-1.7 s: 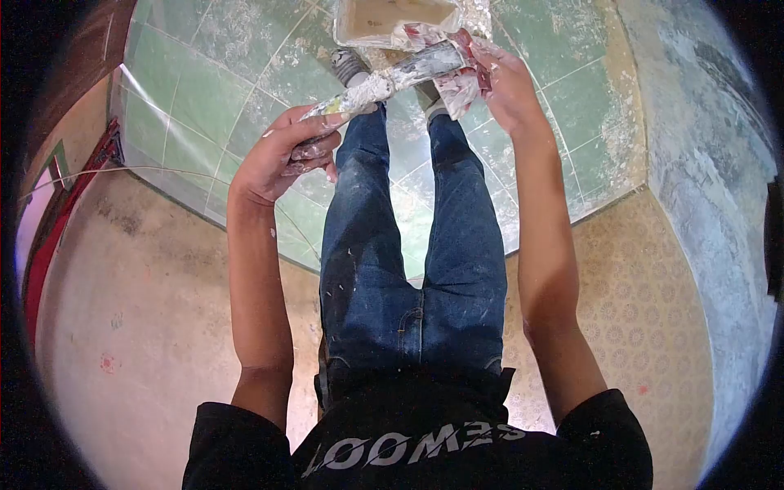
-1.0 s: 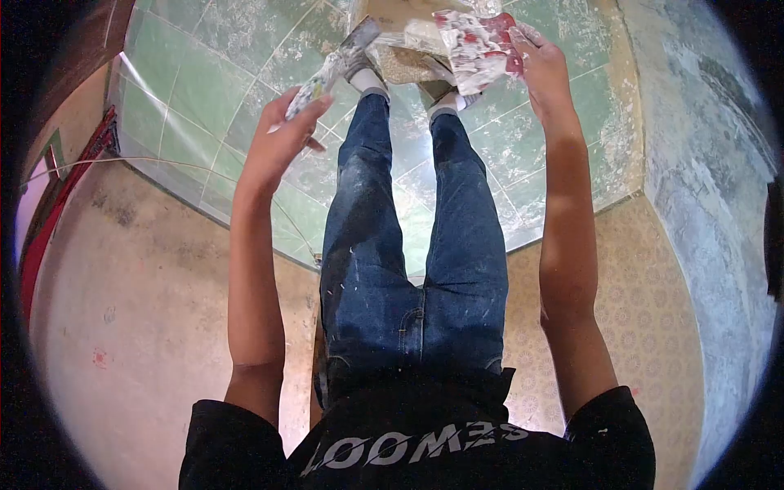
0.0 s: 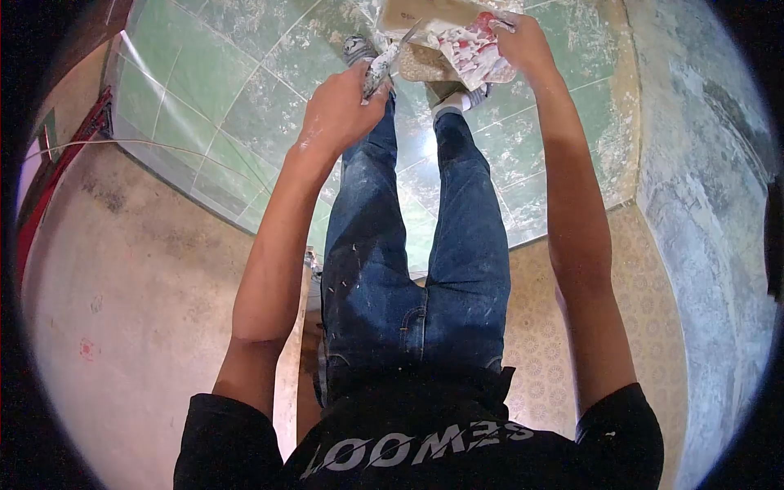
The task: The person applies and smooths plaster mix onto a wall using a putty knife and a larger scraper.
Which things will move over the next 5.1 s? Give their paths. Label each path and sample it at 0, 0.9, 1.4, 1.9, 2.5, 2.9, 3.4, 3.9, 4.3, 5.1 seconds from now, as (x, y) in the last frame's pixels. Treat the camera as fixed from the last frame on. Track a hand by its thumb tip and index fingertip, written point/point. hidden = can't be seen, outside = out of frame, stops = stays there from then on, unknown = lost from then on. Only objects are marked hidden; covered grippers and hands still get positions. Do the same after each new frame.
narrow plaster-covered putty knife: (387, 59) (358, 46) (391, 38) (400, 23) (398, 29) (398, 29) (398, 29) hidden hidden hidden
wide red plastic scraper: (475, 51) (445, 34) (510, 57) (532, 87) (629, 21) (706, 393) (573, 414) (546, 414) (531, 398) (617, 381)
left hand: (386, 86)/(367, 73) (361, 71)/(342, 58) (380, 64)/(382, 64) (387, 43)/(398, 50) (330, 104)/(341, 100) (281, 291)/(303, 221) (260, 412)/(281, 325) (450, 427)/(460, 390) (520, 393)/(524, 368) (678, 333)/(690, 310)
right hand: (489, 26)/(494, 19) (460, 6)/outside (545, 51)/(537, 36) (566, 83)/(544, 64) (663, 53)/(625, 22) (702, 393)/(711, 379) (559, 418)/(567, 413) (534, 416)/(541, 413) (523, 403)/(528, 399) (608, 388)/(614, 383)

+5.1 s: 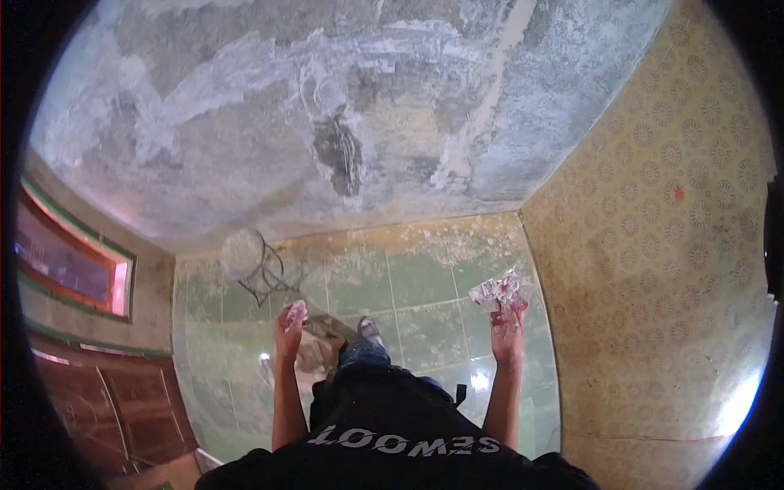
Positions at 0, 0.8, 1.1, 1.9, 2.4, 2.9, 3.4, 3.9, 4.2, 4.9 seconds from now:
wide red plastic scraper: (500, 295) (441, 152) (413, 131) (361, 203) (359, 194) (353, 191) (354, 186) stops
left hand: (303, 311)/(298, 302) (306, 183)/(305, 186) (288, 159)/(288, 163) (317, 195)/(318, 196) (315, 189)/(315, 191) stops
right hand: (509, 308)/(513, 295) (450, 157)/(448, 152) (421, 134)/(421, 130) (359, 204)/(364, 203) (357, 195)/(361, 194) (350, 192)/(355, 191) (348, 187)/(350, 187) (350, 182)/(353, 183) (351, 179)/(353, 179) (354, 187)/(357, 185)

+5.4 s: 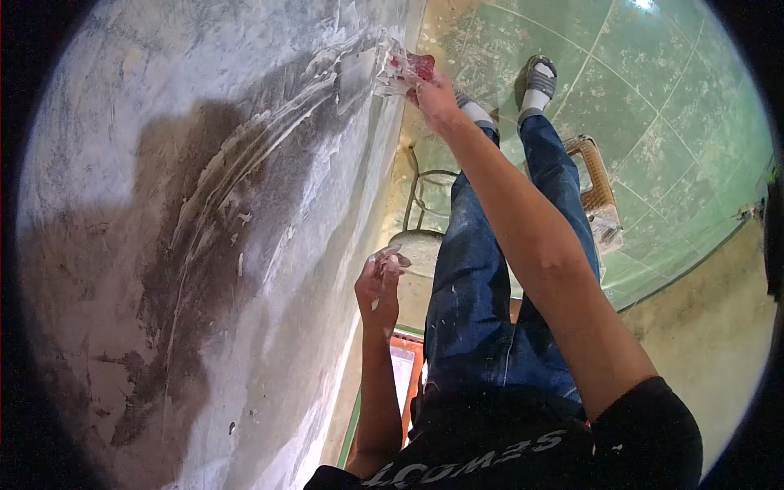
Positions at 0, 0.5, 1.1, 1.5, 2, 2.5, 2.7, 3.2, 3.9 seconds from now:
wide red plastic scraper: (403, 70) (393, 73) (358, 95) (342, 110) (312, 135) (249, 197) (284, 230) (367, 92) (236, 264)
left hand: (396, 259)/(397, 247) (393, 260)/(396, 249) (389, 269)/(396, 258) (396, 269)/(398, 258) (395, 274)/(397, 262) (397, 283)/(392, 271) (397, 280)/(393, 269) (400, 274)/(401, 262) (382, 318)/(380, 305)
right hand: (404, 75)/(400, 64) (395, 80)/(388, 73) (358, 109)/(349, 95) (344, 125)/(336, 115) (310, 161)/(307, 152) (284, 256)/(263, 228) (319, 257)/(294, 225) (377, 108)/(367, 90) (261, 310)/(246, 285)

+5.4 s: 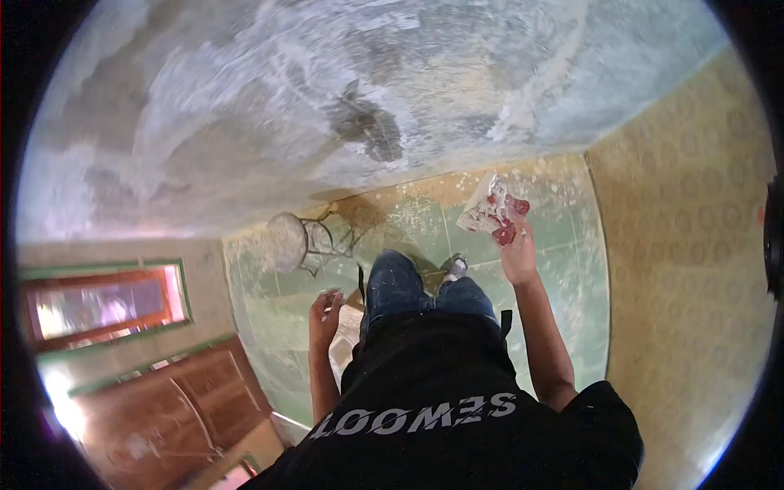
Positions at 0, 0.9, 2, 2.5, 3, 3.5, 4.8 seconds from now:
wide red plastic scraper: (494, 211) (568, 401) (632, 425) (625, 442) (631, 442) (632, 443) (534, 466)
left hand: (339, 295)/(339, 291) (460, 452)/(454, 445) (621, 448)/(616, 440) (621, 454)/(619, 445) (627, 453)/(626, 445) (624, 458)/(624, 449) (535, 473)/(530, 468)
right hand: (513, 212)/(501, 202) (587, 401)/(581, 393) (642, 425)/(637, 416) (635, 439)/(632, 435) (640, 439)/(637, 436) (640, 440)/(635, 436) (635, 420)/(631, 409)

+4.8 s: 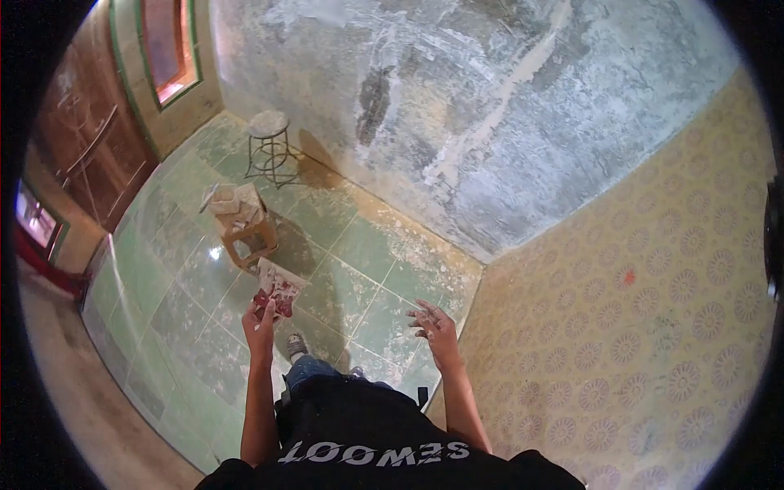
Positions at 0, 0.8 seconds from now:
wide red plastic scraper: (278, 289) (286, 229)
left hand: (271, 301)/(271, 294) (274, 232)/(280, 228)
right hand: (419, 315)/(418, 302) (373, 282)/(380, 274)

